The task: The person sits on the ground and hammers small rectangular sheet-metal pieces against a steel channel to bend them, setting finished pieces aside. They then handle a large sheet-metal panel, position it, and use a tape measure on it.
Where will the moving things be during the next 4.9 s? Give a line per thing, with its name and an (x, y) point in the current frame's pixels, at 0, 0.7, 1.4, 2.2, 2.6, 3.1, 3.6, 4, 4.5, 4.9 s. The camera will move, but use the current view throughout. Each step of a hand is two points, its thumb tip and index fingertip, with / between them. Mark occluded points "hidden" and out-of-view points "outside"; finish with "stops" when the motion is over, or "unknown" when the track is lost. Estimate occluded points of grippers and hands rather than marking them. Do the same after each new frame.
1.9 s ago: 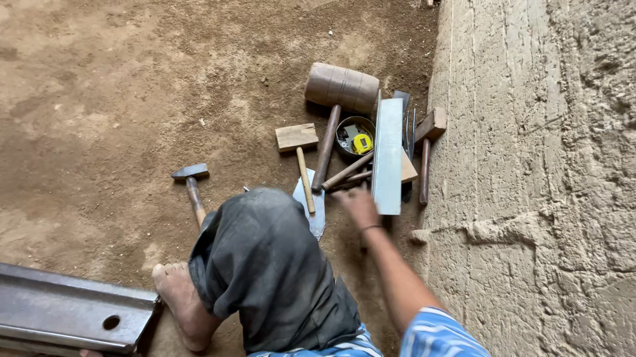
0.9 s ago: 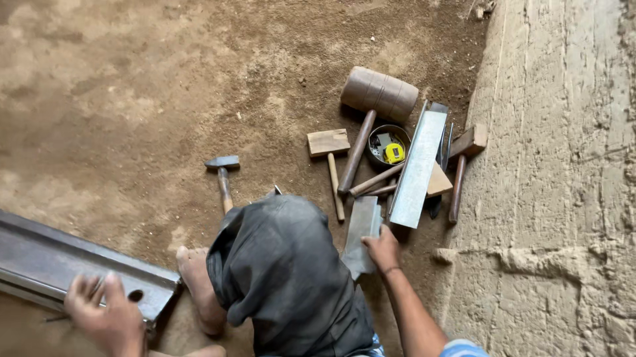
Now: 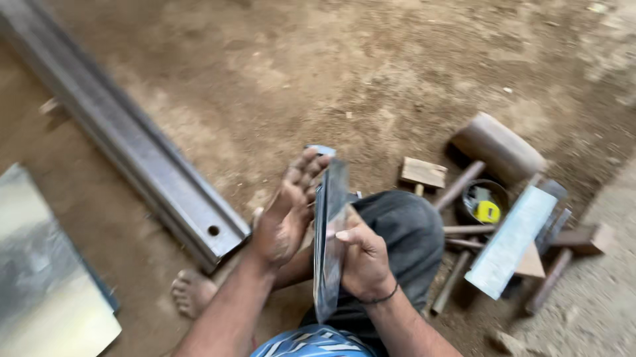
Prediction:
long steel rail: (119, 134) (119, 134) (121, 137) (179, 164) (162, 154) (173, 171) stops
steel hammer with wooden handle: (311, 175) (311, 175) (311, 175) (311, 175) (311, 175) (311, 175) (311, 175) (312, 185) (319, 184) (281, 204)
stack of small sheet-metal pieces: (330, 238) (268, 257) (296, 249) (314, 234) (259, 177) (228, 183) (207, 172) (208, 204) (204, 213) (205, 213)
left hand: (291, 191)/(315, 162) (178, 223)/(186, 223) (192, 213)/(194, 219) (226, 195)/(208, 210) (214, 194)/(208, 187) (244, 225)/(215, 187) (197, 219)/(183, 172) (207, 238)/(180, 209) (197, 239)/(173, 212) (198, 240)/(175, 216)
right hand: (343, 226)/(329, 195) (259, 248)/(250, 235) (292, 226)/(274, 233) (327, 211)/(296, 207) (248, 186)/(258, 133) (215, 198)/(228, 163) (204, 202)/(205, 163) (294, 200)/(310, 190) (308, 195)/(312, 200) (278, 220)/(279, 225)

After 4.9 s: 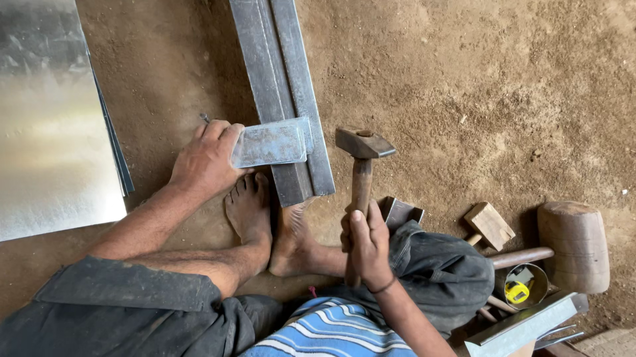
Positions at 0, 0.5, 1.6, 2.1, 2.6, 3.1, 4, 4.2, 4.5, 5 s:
steel hammer with wooden handle: (361, 188) (349, 177) (343, 158) (346, 185) (350, 178) (374, 206) (340, 170) (359, 180) (355, 185) (349, 183)
stack of small sheet-metal pieces: (271, 144) (269, 143) (268, 144) (270, 144) (272, 147) (267, 61) (265, 56) stops
left hand: (251, 170)/(238, 128) (251, 167)/(242, 129) (252, 168)/(242, 133) (253, 171)/(242, 134) (256, 174)/(250, 122) (272, 104)/(251, 33) (268, 151)/(251, 148) (267, 144)/(254, 154) (273, 148)/(258, 157) (284, 164)/(260, 101)
right hand: (353, 209)/(348, 211) (347, 197)/(344, 209) (340, 176)/(340, 189) (344, 205)/(344, 217) (352, 193)/(351, 208) (374, 219)/(369, 237) (343, 181)/(343, 194) (357, 194)/(352, 209) (355, 199)/(350, 215) (350, 199)/(346, 213)

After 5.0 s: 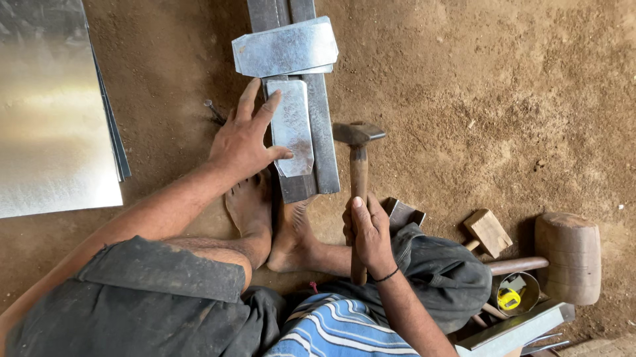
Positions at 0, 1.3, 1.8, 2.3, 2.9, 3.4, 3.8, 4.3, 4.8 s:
steel hammer with wooden handle: (359, 181) (350, 175) (360, 210) (317, 212) (352, 223) stops
small sheet-metal piece: (290, 128) (303, 130) (300, 125) (298, 117) (290, 137) (309, 140) (316, 142) (325, 184) (312, 212)
left hand: (293, 158)/(274, 92) (302, 161)/(288, 93) (300, 155)/(283, 91) (295, 141)/(278, 85) (282, 151)/(275, 148) (295, 127)/(287, 124) (300, 176)/(303, 132) (319, 187)/(295, 180) (313, 208)/(290, 203)
right hand: (358, 198)/(353, 212) (349, 185)/(348, 197) (352, 216)/(351, 228) (325, 226)/(335, 232) (352, 206)/(363, 191) (362, 138)/(361, 135) (350, 143)/(355, 137) (374, 165)/(354, 173) (357, 191)/(337, 200)

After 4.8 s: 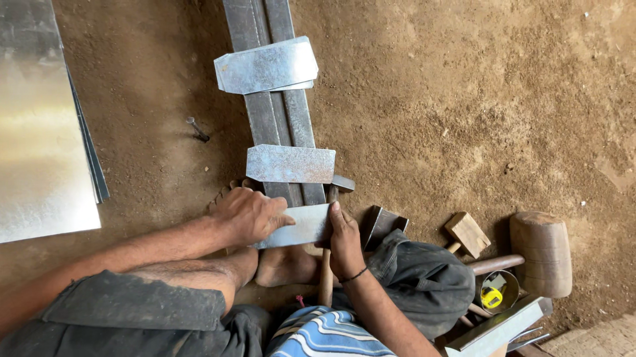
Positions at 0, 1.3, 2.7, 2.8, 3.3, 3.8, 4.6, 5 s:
steel hammer with wooden handle: (328, 248) (328, 248) (330, 198) (331, 192) (307, 217) (277, 231) (298, 246) (260, 188)
small sheet-metal piece: (293, 226) (368, 147) stops
small sheet-metal piece: hidden (278, 122) (268, 155) (268, 153) (267, 149) (275, 150) (279, 152) (276, 155)
left hand: (293, 223)/(270, 219) (256, 139)/(255, 145) (252, 158)/(240, 159) (253, 158)/(242, 159) (254, 169)/(240, 169) (267, 172)/(254, 178) (271, 171)/(262, 173) (267, 176)/(258, 179)
right hand: (337, 203)/(317, 213) (332, 217)/(343, 205) (334, 207)/(335, 218) (331, 202)/(333, 213) (320, 236)/(324, 245) (300, 249)/(312, 251) (318, 255)/(328, 261) (290, 199)/(299, 207)

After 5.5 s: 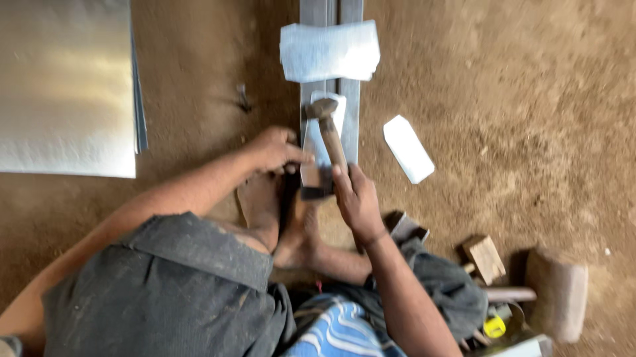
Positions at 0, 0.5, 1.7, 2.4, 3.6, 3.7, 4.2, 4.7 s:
steel hammer with wooden handle: (334, 147) (330, 184) (544, 290) (347, 216) (335, 140) (343, 152) (357, 167) (361, 201)
small sheet-metal piece: (322, 141) (324, 132) (317, 142) (313, 137) (304, 140) (304, 139) (366, 111) (434, 155)
left hand: (313, 160)/(303, 159) (313, 174)/(303, 171) (302, 176)/(298, 174) (297, 169)/(293, 168) (299, 173)/(296, 173) (298, 172)/(297, 171) (324, 152)/(307, 149) (319, 80)/(313, 25)
right hand: (337, 170)/(339, 184) (333, 203)/(339, 210) (494, 285)/(481, 253) (348, 241)/(362, 245) (341, 165)/(339, 181) (343, 177)/(345, 188) (359, 170)/(370, 148) (426, 159)/(415, 156)

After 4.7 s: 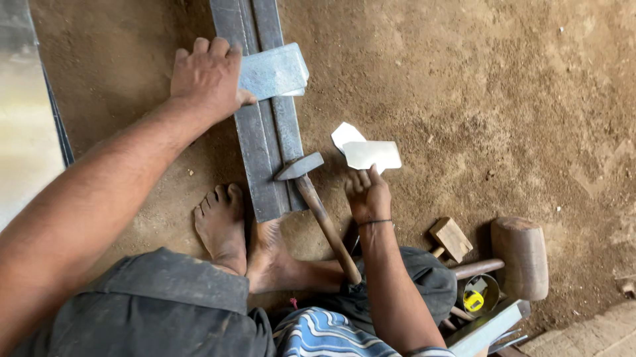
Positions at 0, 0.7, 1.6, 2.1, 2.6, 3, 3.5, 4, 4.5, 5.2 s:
steel hammer with wooden handle: (318, 210) (318, 205) (333, 187) (319, 171) (320, 199) (323, 192) (311, 182) (318, 210) (312, 221) (297, 234)
small sheet-metal piece: hidden (264, 81) (260, 163) (262, 160) (265, 163) (267, 167) (268, 153) (267, 151) stops
left hand: (252, 101)/(235, 51) (256, 106)/(240, 83) (253, 161)/(237, 165) (257, 159)/(239, 158) (258, 164)/(237, 188) (260, 198)/(260, 134) (266, 192)/(257, 123) (267, 189)/(256, 120) (263, 173)/(257, 121) (261, 163)/(260, 125)
right hand: (371, 158)/(361, 158) (320, 234)/(330, 218) (327, 213)/(327, 223) (319, 198)/(319, 208) (320, 223)/(320, 233) (326, 218)/(324, 229) (313, 207)/(318, 219) (321, 238)/(325, 249) (317, 248)/(322, 261) (304, 256)/(313, 260)

